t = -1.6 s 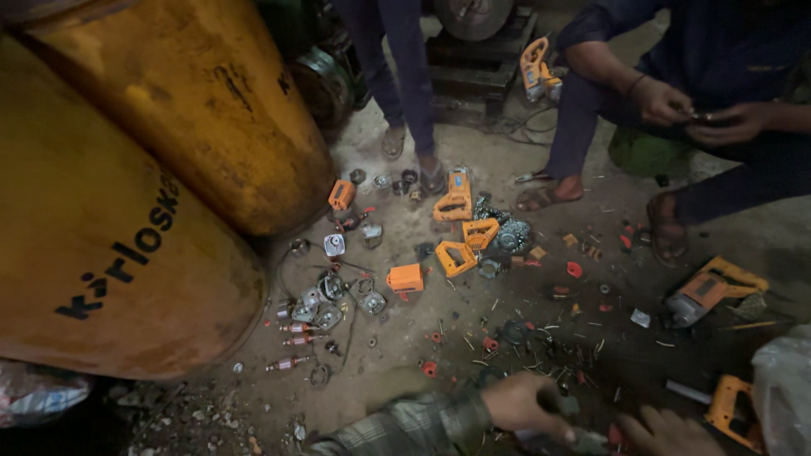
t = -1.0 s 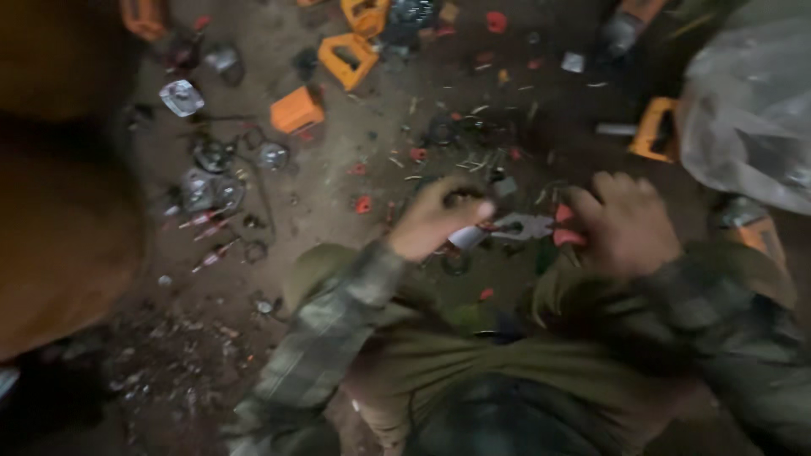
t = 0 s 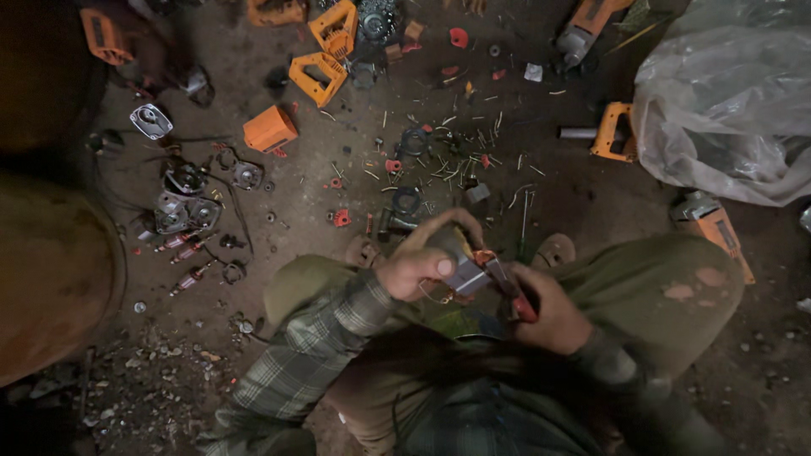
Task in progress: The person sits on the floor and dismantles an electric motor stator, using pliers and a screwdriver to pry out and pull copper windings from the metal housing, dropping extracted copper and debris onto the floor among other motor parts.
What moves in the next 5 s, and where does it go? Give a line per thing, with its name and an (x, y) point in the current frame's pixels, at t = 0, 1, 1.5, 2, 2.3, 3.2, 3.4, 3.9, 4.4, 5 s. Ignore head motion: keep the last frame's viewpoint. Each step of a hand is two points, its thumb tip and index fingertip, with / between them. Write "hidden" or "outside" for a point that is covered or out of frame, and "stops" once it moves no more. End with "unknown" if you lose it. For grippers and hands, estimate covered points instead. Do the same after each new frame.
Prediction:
metal motor stator with copper windings: (460, 262) (438, 222) (461, 272) (461, 296) (459, 312) (455, 326) (448, 334) (460, 327) (460, 345) (458, 371)
red-handled pliers: (511, 290) (550, 251) (513, 329) (517, 342) (511, 358) (503, 360) (499, 364) (512, 362) (510, 373) (507, 388)
left hand: (444, 265)/(476, 237) (446, 256)/(456, 200) (467, 304)/(478, 247) (473, 323)/(476, 273) (466, 338)/(470, 288) (465, 353)/(456, 299) (459, 361)/(452, 309) (471, 356)/(464, 301) (467, 371)/(463, 320) (452, 387)/(470, 343)
right hand: (513, 329)/(496, 273) (559, 294)/(541, 269) (547, 370)/(521, 340) (547, 388)/(521, 353) (542, 394)/(522, 360) (527, 388)/(514, 364) (520, 386)/(514, 363) (530, 398)/(516, 363) (523, 406)/(523, 373) (528, 412)/(532, 390)

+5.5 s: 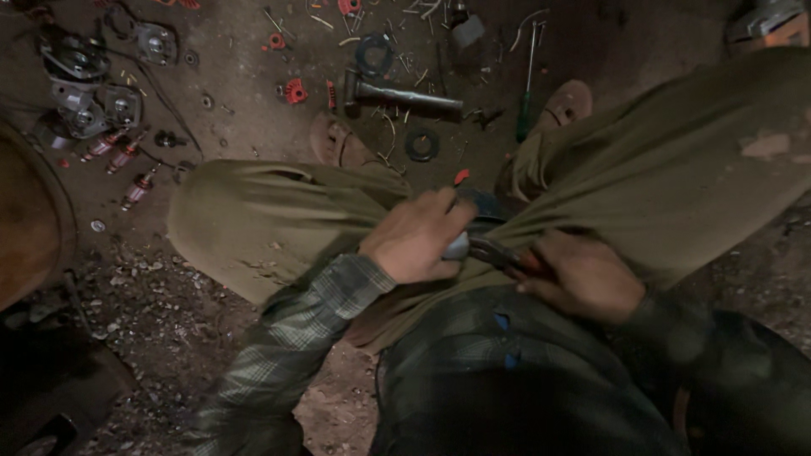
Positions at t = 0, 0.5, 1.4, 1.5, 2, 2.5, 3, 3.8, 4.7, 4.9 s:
metal motor stator with copper windings: (456, 246) (459, 245) (456, 197) (452, 193) (474, 183) (459, 187) (445, 194) (448, 197) (425, 168) (436, 164)
red-handled pliers: (514, 260) (519, 258) (517, 232) (517, 232) (528, 240) (519, 223) (507, 219) (501, 217) (500, 241) (504, 244)
left hand: (452, 264)/(468, 211) (459, 262)/(480, 201) (463, 227)/(465, 145) (459, 228)/(465, 146) (483, 236)/(494, 147) (457, 219)/(468, 135) (444, 195)/(448, 142) (443, 190)/(447, 136) (433, 227)/(449, 131) (429, 234)/(470, 135)
right hand: (526, 288)/(533, 257) (526, 285)/(536, 262) (538, 266)/(501, 237) (530, 269)/(498, 240) (540, 288)/(504, 257) (546, 274)/(521, 243) (534, 271)/(506, 218) (522, 265)/(508, 233) (568, 325)/(489, 279) (583, 326)/(487, 281)

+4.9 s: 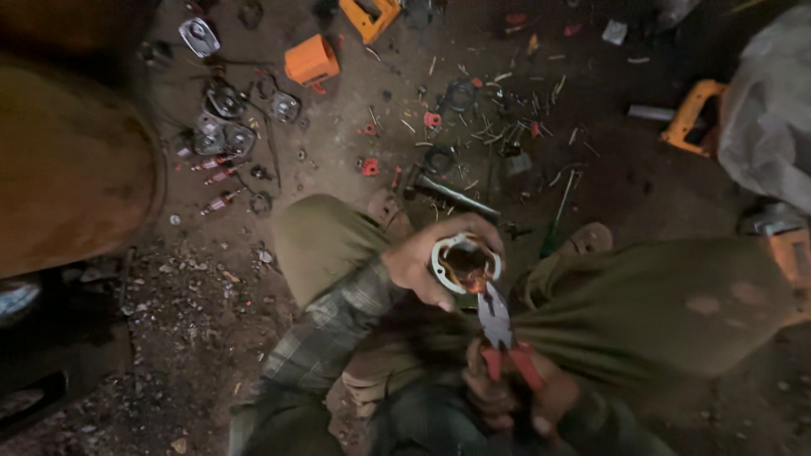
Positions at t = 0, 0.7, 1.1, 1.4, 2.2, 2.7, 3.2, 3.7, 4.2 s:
metal motor stator with copper windings: (465, 262) (479, 255) (453, 240) (453, 229) (433, 44) (433, 50) (437, 90) (440, 105) (440, 116)
red-handled pliers: (502, 342) (555, 319) (521, 313) (510, 312) (566, 129) (531, 137) (513, 158) (498, 164) (496, 169)
left hand: (445, 313)/(496, 249) (473, 284)/(497, 218) (458, 281)/(476, 208) (458, 264)/(473, 204) (470, 77)/(430, 19) (464, 84)/(436, 8) (461, 125)/(422, 20) (452, 135)/(427, 34) (445, 135)/(449, 48)
right hand: (551, 433)/(481, 370) (592, 380)/(534, 329) (534, 357)/(513, 329) (508, 341)/(513, 327) (546, 182)/(531, 157) (536, 179)/(516, 142) (523, 200)/(512, 168) (510, 202)/(502, 155) (512, 206)/(502, 164)

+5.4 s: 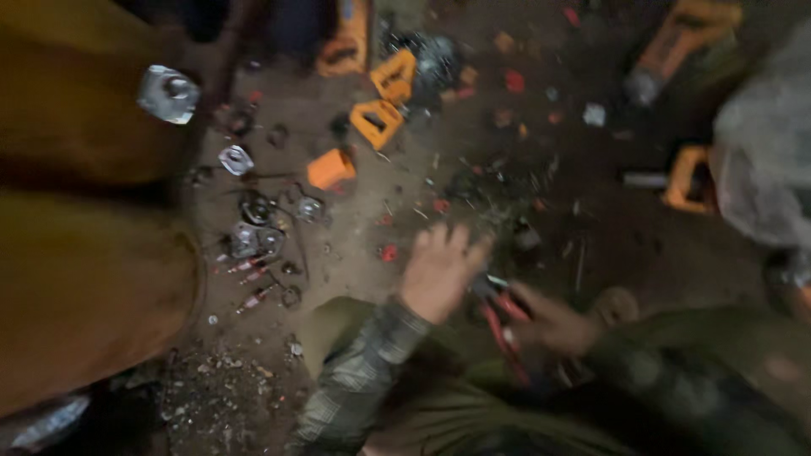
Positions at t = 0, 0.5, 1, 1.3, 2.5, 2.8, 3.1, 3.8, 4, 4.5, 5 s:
metal motor stator with copper windings: hidden hidden hidden (469, 352) (490, 391) (499, 389) (498, 307) (479, 325) (479, 322) (486, 364) (487, 385)
red-handled pliers: (494, 301) (505, 368) (515, 394) (527, 370) outside outside (546, 385) (543, 383) (542, 380) (535, 396) (533, 410)
left hand: (465, 269)/(488, 235) (493, 327)/(495, 314) (497, 360)/(504, 333) (493, 382)/(462, 302) (439, 424)/(530, 371) (446, 405)/(542, 364) (489, 323)/(512, 271) (490, 355)/(493, 293) (499, 352)/(493, 293) (504, 388)/(486, 325) (492, 403)/(495, 351)
right hand: (506, 331)/(493, 293) (513, 400)/(503, 364) (511, 425)/(499, 387) (531, 431)/(506, 365) outside outside outside/(529, 422) (571, 442)/(531, 394) (571, 433)/(538, 395) (554, 445)/(535, 401) (549, 453)/(538, 404)

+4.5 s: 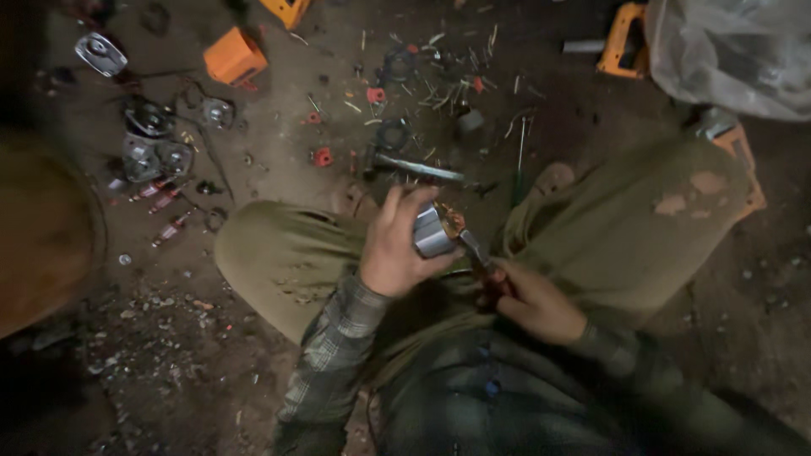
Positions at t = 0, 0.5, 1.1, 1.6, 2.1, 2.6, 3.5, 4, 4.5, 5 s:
metal motor stator with copper windings: (436, 229) (438, 252) (447, 273) (429, 274) (428, 257) (428, 238) (428, 214) (441, 230) (442, 247) (437, 252)
red-handled pliers: (484, 265) (483, 278) (480, 310) (472, 295) (493, 293) (491, 291) (515, 255) (502, 265) (497, 285) (483, 289)
left hand: (456, 252)/(432, 187) (444, 271)/(444, 213) (453, 288)/(457, 254) (438, 283)/(428, 236) (437, 289)/(428, 220) (428, 291)/(453, 216) (433, 252)/(425, 177) (440, 258)/(427, 194) (439, 278)/(443, 209) (437, 282)/(437, 209)
right hand: (503, 303)/(484, 269) (500, 312)/(487, 272) (499, 333)/(483, 276) (489, 332)/(479, 289) (516, 348)/(495, 284) (539, 355)/(488, 316) (544, 311)/(508, 266) (503, 290)/(508, 273) (512, 318)/(504, 284) (502, 321)/(495, 291)

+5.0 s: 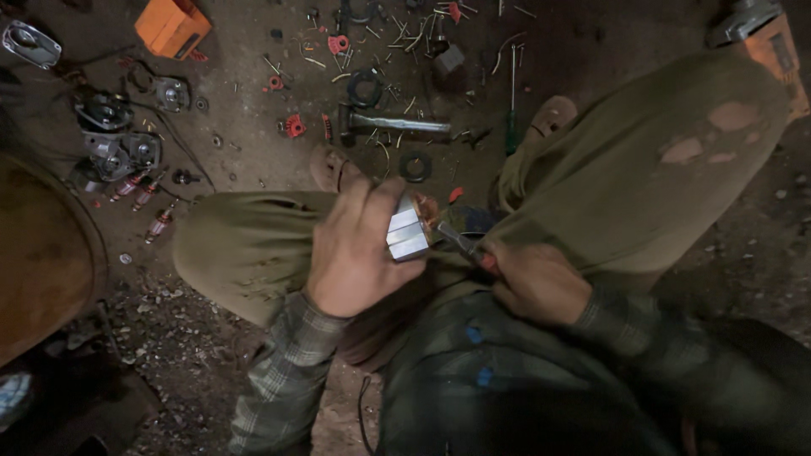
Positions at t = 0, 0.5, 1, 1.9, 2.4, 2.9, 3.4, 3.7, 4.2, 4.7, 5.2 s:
metal motor stator with copper windings: (409, 229) (431, 241) (422, 244) (423, 280) (414, 183) (418, 189) (416, 126) (399, 68) (302, 51) (198, 32) (367, 24)
red-handled pliers: (475, 252) (468, 256) (459, 258) (507, 299) (482, 225) (510, 200) (511, 149) (490, 109) (482, 103) (480, 100) (421, 1)
left hand: (416, 259)/(400, 182) (432, 270)/(420, 200) (432, 266)/(401, 202) (402, 337)/(459, 255) (422, 231)/(420, 139) (437, 213)/(412, 135) (410, 169)/(378, 58) (401, 106)/(357, 1) (325, 77)/(245, 5) (129, 46)/outside (328, 54)/(336, 8)
right hand: (499, 284)/(488, 253) (488, 289)/(478, 256) (474, 291)/(471, 262) (550, 355)/(504, 323) (527, 277)/(488, 266) (565, 242)/(488, 230) (540, 185)/(505, 169) (506, 138)/(500, 126) (499, 138)/(504, 120) (483, 139)/(471, 115) (402, 63)/(395, 29)

